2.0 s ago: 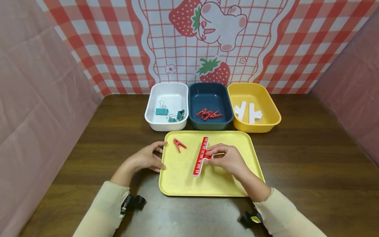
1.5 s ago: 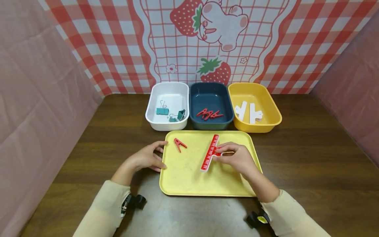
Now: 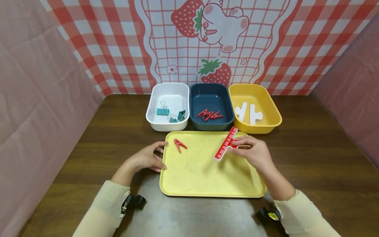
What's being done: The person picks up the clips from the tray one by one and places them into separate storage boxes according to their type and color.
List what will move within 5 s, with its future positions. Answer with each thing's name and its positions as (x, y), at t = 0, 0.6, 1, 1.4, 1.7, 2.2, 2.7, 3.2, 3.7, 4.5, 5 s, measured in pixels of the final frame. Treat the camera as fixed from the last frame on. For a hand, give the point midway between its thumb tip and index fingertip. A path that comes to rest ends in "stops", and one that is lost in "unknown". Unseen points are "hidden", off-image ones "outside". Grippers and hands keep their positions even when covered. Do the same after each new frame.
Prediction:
long red and white clip: (227, 144) (235, 139) (238, 136) (244, 132) (247, 130) (250, 128) (251, 124) (252, 120) (253, 115) (257, 109) (257, 106)
right hand: (234, 146) (241, 142) (245, 139) (249, 135) (253, 133) (255, 131) (255, 128) (256, 123) (257, 118) (260, 111) (260, 107)

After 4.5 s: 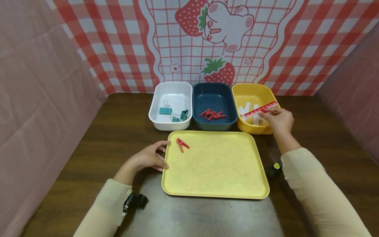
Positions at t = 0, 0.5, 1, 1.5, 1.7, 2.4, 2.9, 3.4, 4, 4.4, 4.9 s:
long red and white clip: (261, 109) (261, 106) (255, 114) stops
right hand: (264, 111) (264, 108) (265, 103) (269, 102) (268, 102) (265, 106) (257, 108) (250, 110) (238, 113) (228, 117) (218, 121)

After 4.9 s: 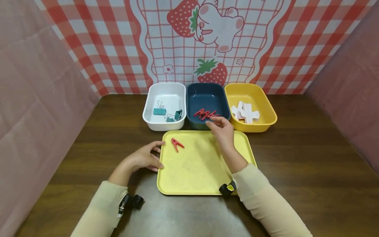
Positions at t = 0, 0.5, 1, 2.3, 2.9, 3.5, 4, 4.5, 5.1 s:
small red clothespin: (176, 144) (176, 144) (176, 144) (176, 143) (178, 141) (186, 137) (192, 132) (200, 125) (205, 118)
right hand: (212, 120) (198, 124) (186, 129) (179, 144) (182, 140) (189, 136) (196, 132) (204, 125) (209, 119)

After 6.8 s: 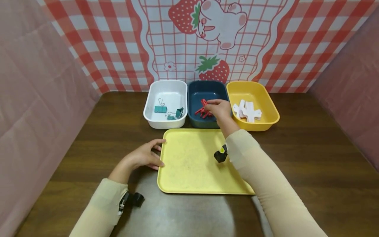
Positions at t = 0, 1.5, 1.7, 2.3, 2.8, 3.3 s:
small red clothespin: (205, 105) (200, 111) stops
right hand: (209, 105) (213, 105) (214, 109) (217, 118) (221, 125) (227, 130)

